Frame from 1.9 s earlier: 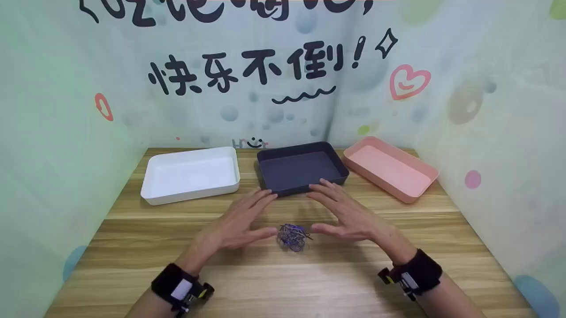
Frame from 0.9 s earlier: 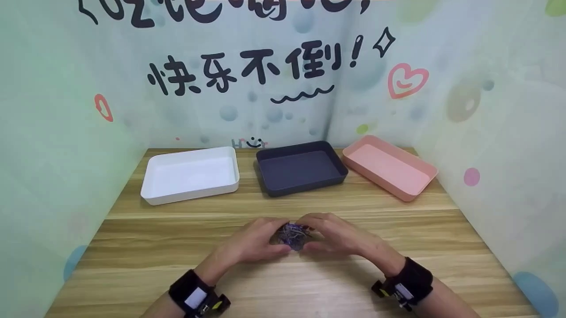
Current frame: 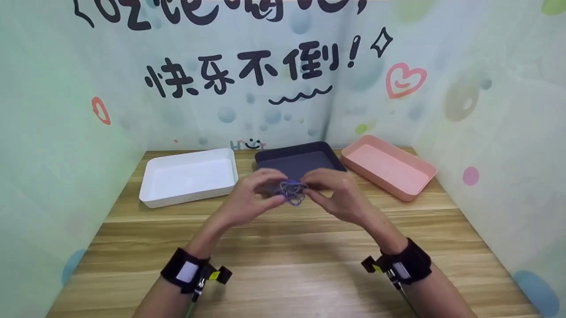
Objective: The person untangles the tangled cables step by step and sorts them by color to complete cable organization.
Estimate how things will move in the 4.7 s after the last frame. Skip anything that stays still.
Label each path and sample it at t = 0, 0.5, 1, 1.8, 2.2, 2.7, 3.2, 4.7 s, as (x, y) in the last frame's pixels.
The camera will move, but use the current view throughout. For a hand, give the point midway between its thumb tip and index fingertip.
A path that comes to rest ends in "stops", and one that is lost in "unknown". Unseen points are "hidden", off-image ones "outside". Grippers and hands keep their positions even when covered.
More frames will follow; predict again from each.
tangled bundle of cables: (291, 192) (281, 148) (280, 150) (277, 155) (273, 156) (273, 157) stops
left hand: (285, 184) (273, 136) (274, 133) (275, 133) (271, 132) (271, 133) (272, 136) (282, 147)
right hand: (301, 183) (295, 149) (291, 152) (287, 161) (285, 164) (285, 168) (286, 167) (300, 154)

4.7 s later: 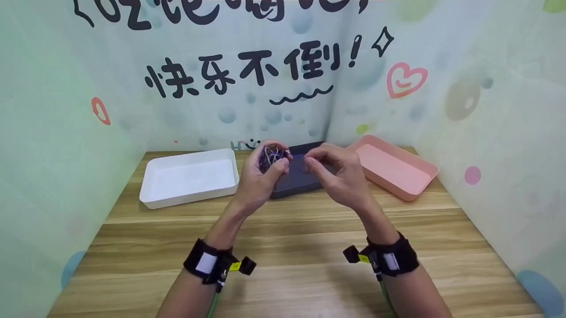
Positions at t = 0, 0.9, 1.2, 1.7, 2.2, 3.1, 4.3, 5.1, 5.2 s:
tangled bundle of cables: (272, 158) (277, 165) (281, 169) (274, 165) (245, 149) (242, 146) (214, 142) stops
thin blue cable: hidden hidden hidden (293, 168) (302, 163) hidden (230, 218) (228, 225) (233, 218)
left hand: (285, 148) (289, 155) (294, 161) (287, 157) (258, 138) (253, 133) (228, 127) stops
right hand: (303, 155) (299, 160) (301, 161) (306, 158) (325, 143) (321, 149) (239, 218) (260, 226) (264, 225)

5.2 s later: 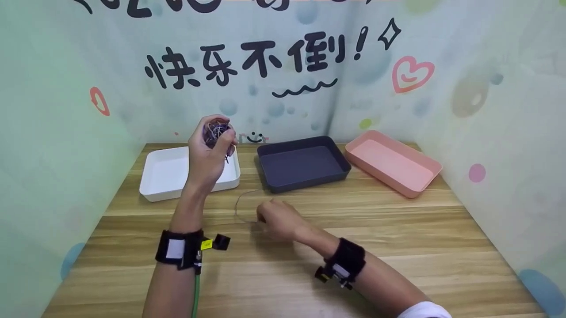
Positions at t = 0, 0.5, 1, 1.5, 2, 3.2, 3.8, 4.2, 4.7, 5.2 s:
tangled bundle of cables: (218, 134) (221, 136) (231, 139) (238, 142) (248, 146) (278, 165) (275, 167) (269, 163) (250, 150) (236, 148)
thin blue cable: (238, 212) (304, 181) (376, 147) (373, 163) (390, 175) stops
thin blue cable: hidden hidden hidden hidden hidden hidden (301, 164) (313, 147) stops
left hand: (231, 119) (234, 122) (244, 126) (252, 130) (261, 135) (290, 158) (289, 159) (283, 156) (261, 142) (248, 136)
right hand: (266, 219) (323, 176) (400, 152) (397, 162) (357, 143) (289, 162) (299, 155) (319, 143) (325, 146) (343, 141)

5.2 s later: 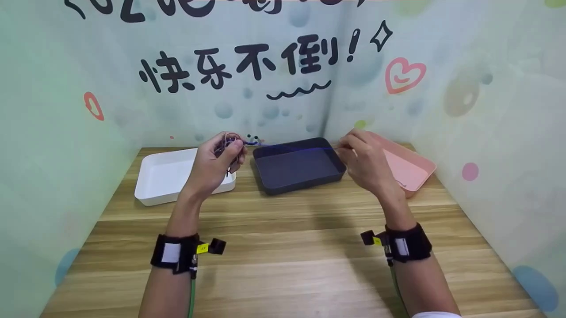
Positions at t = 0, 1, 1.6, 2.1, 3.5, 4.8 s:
tangled bundle of cables: (231, 150) (235, 149) (240, 150) (249, 154) (283, 177) (273, 169)
thin blue cable: (305, 149) (383, 154) (372, 156) (391, 180) stops
left hand: (242, 138) (248, 140) (253, 142) (265, 147) (298, 174) (285, 166)
right hand: (337, 142) (403, 149) (399, 154) (365, 128) (296, 171) (317, 149)

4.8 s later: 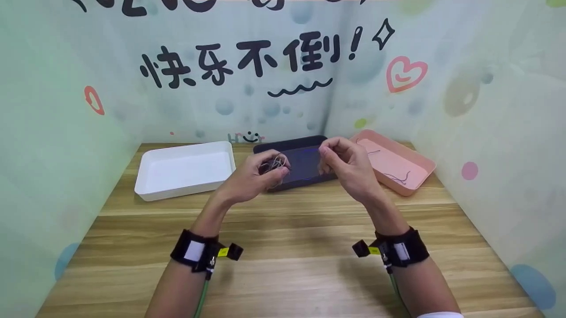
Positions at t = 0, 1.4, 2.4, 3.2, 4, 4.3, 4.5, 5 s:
tangled bundle of cables: (274, 165) (257, 155) (254, 155) (242, 148) (242, 149) (245, 149) (246, 152) (249, 153)
thin blue cable: (306, 163) (309, 158) (302, 160) (302, 152) (379, 145) (379, 150) (378, 156) (372, 159)
left hand: (286, 162) (269, 150) (266, 152) (255, 144) (256, 144) (259, 147) (260, 148) (263, 150)
right hand: (318, 146) (324, 143) (314, 150) (334, 141) (399, 147) (399, 155) (394, 159) (383, 136)

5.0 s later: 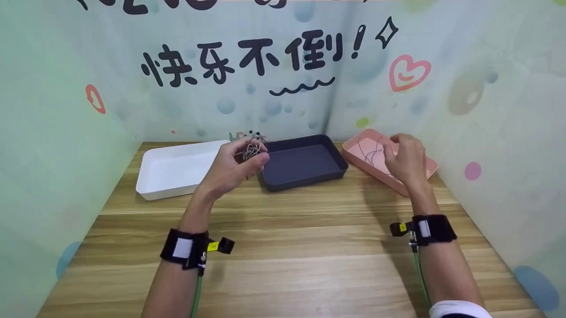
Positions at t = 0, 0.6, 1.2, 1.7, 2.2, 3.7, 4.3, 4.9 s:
tangled bundle of cables: (250, 153) (261, 161) (268, 166) (268, 166) (255, 154) (241, 146) (234, 143) (228, 141)
thin white cable: hidden hidden hidden (280, 169) (277, 168) (292, 154) (294, 149) (316, 140)
left hand: (265, 149) (276, 160) (285, 166) (275, 154) (263, 144) (248, 133) (243, 132) (236, 128)
right hand: (386, 135) (312, 136) (280, 162) (288, 161) (294, 163) (331, 147) (339, 143) (356, 131)

